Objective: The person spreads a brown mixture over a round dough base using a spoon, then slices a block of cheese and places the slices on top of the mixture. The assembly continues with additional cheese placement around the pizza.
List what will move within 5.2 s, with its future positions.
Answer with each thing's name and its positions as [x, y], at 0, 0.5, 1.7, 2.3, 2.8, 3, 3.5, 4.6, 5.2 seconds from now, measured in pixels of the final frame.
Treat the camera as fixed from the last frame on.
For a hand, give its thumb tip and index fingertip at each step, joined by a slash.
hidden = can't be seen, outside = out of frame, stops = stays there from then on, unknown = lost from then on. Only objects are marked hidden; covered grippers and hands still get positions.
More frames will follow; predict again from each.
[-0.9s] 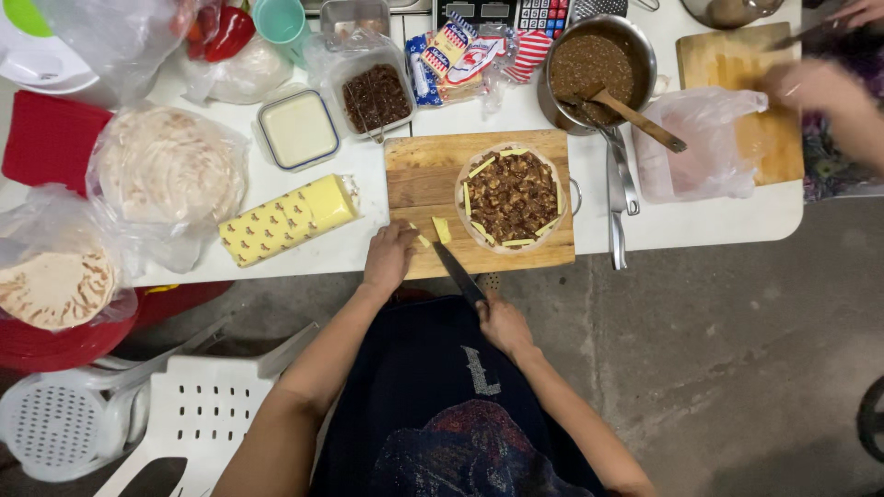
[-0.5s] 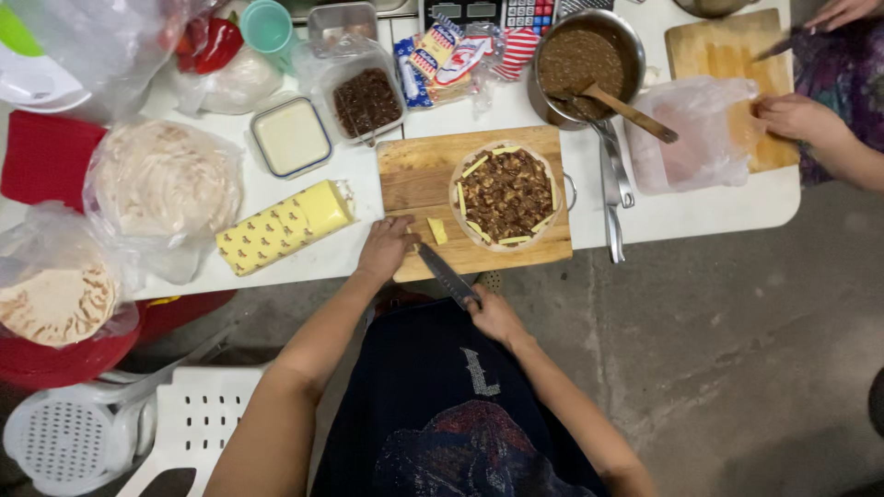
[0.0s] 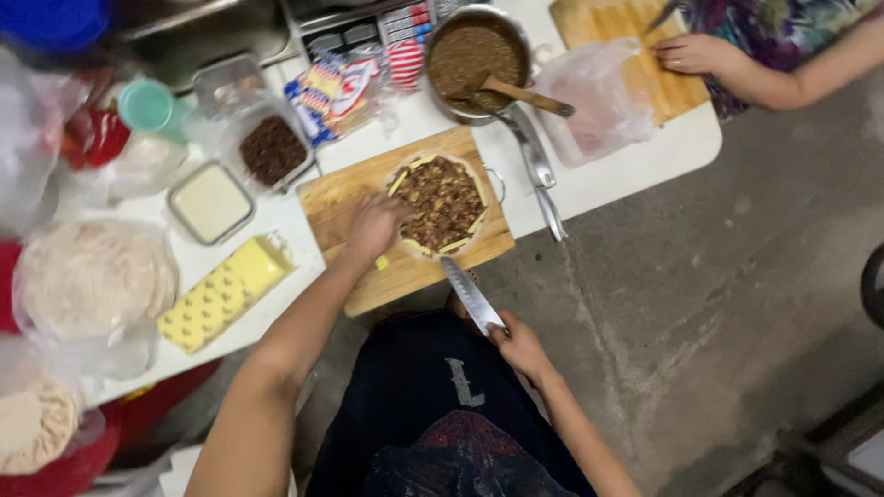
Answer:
kitchen knife with dark handle: [474, 298] [512, 332] [406, 266] [408, 256] [409, 256] [408, 257] [406, 267] [519, 275] [522, 284]
thin yellow cheese strip: hidden hidden hidden hidden hidden hidden [388, 256] [460, 218] [465, 206]
left hand: [402, 220]/[411, 214] [434, 173]/[457, 167] [356, 309]/[354, 296] [388, 312]/[386, 278] unknown
right hand: [491, 326]/[492, 320] [520, 360]/[519, 358] [431, 300]/[428, 281] [435, 295]/[434, 276] [436, 300]/[434, 282] [434, 300]/[433, 282] [426, 295]/[427, 289] [515, 315]/[519, 315] [516, 321]/[520, 322]

